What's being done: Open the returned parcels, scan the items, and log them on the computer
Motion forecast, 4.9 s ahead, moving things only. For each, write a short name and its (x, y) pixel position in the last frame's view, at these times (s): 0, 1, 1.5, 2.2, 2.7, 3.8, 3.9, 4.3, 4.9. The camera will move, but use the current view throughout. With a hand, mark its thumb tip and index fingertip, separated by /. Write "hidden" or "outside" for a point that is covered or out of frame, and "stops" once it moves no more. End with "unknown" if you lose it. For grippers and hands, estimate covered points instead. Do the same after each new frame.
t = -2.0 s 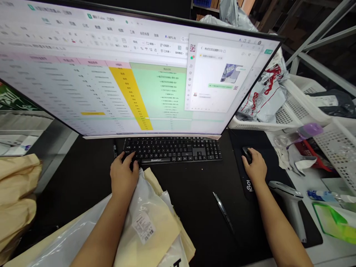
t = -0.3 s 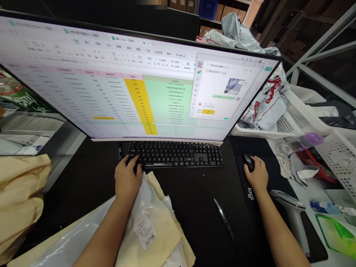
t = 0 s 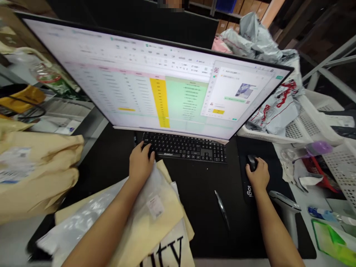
gray handheld barcode scanner: (288, 211) (288, 211) (288, 211) (288, 211) (288, 211) (269, 203) (267, 203) (186, 210) (197, 222)
frosted plastic bag with pale yellow garment: (131, 224) (116, 234) (104, 222) (91, 252) outside (61, 265) (62, 260) (57, 264) outside
yellow mailer with black lettering and shipping label: (167, 241) (159, 258) (153, 257) (155, 215) (176, 196) (181, 199) stops
left hand: (153, 150)/(151, 143) outside/(161, 227) (124, 240)/(138, 223) outside unknown
right hand: (249, 164)/(255, 157) (191, 249)/(195, 228) outside/(191, 243) outside outside/(212, 246) unknown

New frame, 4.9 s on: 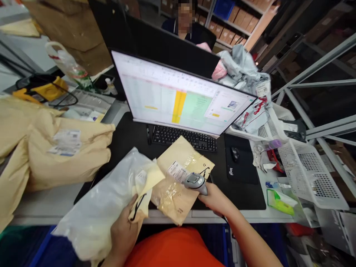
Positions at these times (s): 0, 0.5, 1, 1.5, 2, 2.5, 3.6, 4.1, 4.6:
gray handheld barcode scanner: (197, 184) (192, 175) (205, 177) (246, 185) (249, 182) stops
frosted plastic bag with pale yellow garment: (111, 206) (113, 203) (113, 200) (123, 193) hidden hidden (147, 163) stops
left hand: (138, 206)/(137, 194) (134, 212)/(131, 199) (139, 210)/(138, 199) (145, 210)/(152, 196) unknown
right hand: (202, 195)/(197, 191) (194, 188)/(194, 186) (205, 185)/(203, 179) (243, 183)/(242, 184) (239, 163)/(247, 159) (232, 151)/(236, 146) stops

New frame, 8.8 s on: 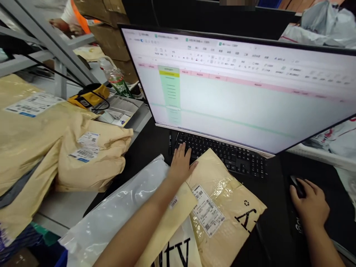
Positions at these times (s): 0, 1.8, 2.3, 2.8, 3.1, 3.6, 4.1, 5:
black computer mouse: (299, 188) (302, 189) (300, 189) (300, 188) (301, 188) (306, 188) stops
left hand: (197, 161)/(191, 149) (202, 168)/(198, 153) (202, 168)/(198, 154) (201, 168)/(198, 153) (200, 167)/(197, 153) (199, 164)/(196, 152) stops

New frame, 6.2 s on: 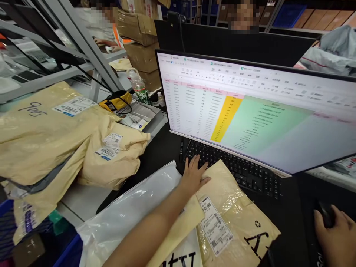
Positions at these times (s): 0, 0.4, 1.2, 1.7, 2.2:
right hand: (316, 211)/(332, 202) (313, 210)/(326, 202) (311, 212)/(325, 203) (313, 212)/(325, 207) (319, 209)/(325, 203)

